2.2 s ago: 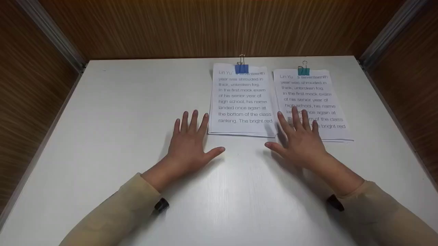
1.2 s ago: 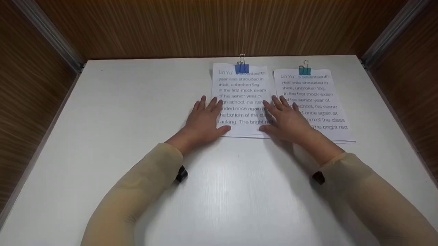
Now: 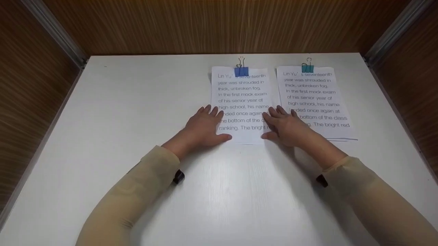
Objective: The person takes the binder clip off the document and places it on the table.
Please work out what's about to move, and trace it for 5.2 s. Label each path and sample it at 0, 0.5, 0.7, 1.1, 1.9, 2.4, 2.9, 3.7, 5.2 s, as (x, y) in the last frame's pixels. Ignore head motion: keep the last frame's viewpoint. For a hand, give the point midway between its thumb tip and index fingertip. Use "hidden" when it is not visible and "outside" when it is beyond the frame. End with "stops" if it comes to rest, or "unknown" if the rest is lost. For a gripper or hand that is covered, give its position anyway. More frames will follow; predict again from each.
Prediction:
stack of printed white pages: (242, 104) (240, 111) (240, 115) (240, 120) (240, 133) (241, 140) (243, 140) hidden (244, 141)
blue binder clip: (242, 71) (240, 77) (239, 80) (240, 84) (240, 94) (241, 99) stops
left hand: (230, 122) (230, 131) (230, 135) (230, 141) (229, 155) (229, 163) (229, 163) unknown

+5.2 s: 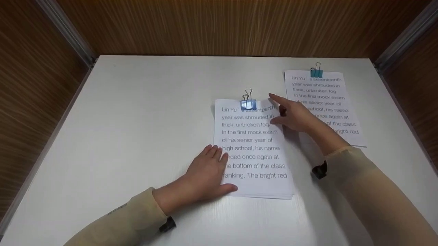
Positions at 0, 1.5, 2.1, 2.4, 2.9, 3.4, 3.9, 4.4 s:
stack of printed white pages: (251, 146) (253, 149) (253, 158) (254, 161) (253, 162) (252, 163) (251, 163) (251, 170)
blue binder clip: (248, 104) (250, 102) (248, 108) (248, 110) (246, 110) (245, 111) (244, 111) (237, 104)
right hand: (273, 106) (283, 109) (283, 115) (283, 116) (282, 116) (281, 116) (280, 117) (277, 122)

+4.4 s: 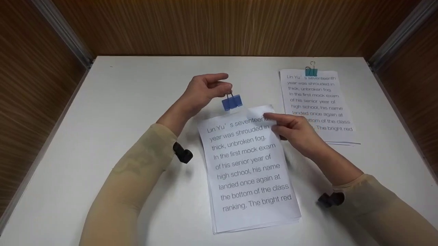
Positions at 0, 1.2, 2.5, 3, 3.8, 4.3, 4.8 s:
stack of printed white pages: (246, 167) (250, 165) (251, 164) (251, 162) stops
blue binder clip: (232, 102) (156, 101) (149, 109) stops
left hand: (233, 80) (152, 84) (147, 91) (142, 87) (209, 119) (232, 161) (232, 172)
right hand: (272, 120) (274, 119) (275, 119) (276, 118) (277, 115) (277, 137) (280, 176)

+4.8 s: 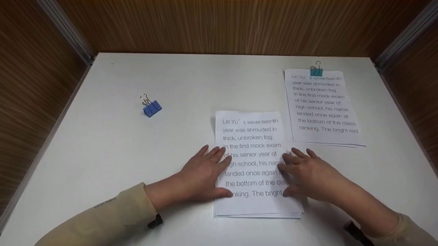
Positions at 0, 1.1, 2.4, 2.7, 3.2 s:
stack of printed white pages: (254, 161) (224, 136) (197, 119) stops
left hand: (236, 173) (208, 146) (184, 130) stops
right hand: (284, 178) (252, 153) unknown

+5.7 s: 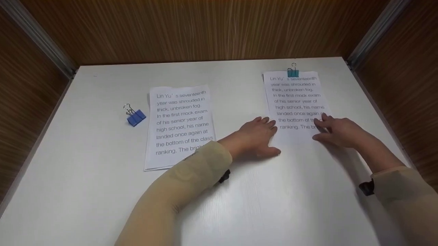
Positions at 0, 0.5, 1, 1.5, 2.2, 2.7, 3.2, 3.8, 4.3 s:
printed pages with teal binder clip: (298, 107) (287, 113) (273, 120) (261, 125) (254, 131) stops
left hand: (280, 137) (270, 145) (255, 154) unknown
right hand: (317, 127) (307, 134) (293, 142) (282, 149) (275, 154) (276, 155) (275, 155) (288, 113) (283, 89)

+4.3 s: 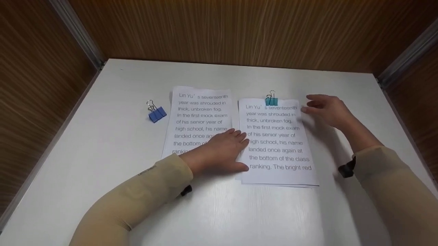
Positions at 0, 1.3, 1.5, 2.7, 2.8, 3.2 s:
left hand: (253, 152) (252, 152) (252, 152) (252, 152) (252, 152) (258, 145)
right hand: (307, 102) (292, 114) (292, 113) (302, 99) (303, 99) (308, 105)

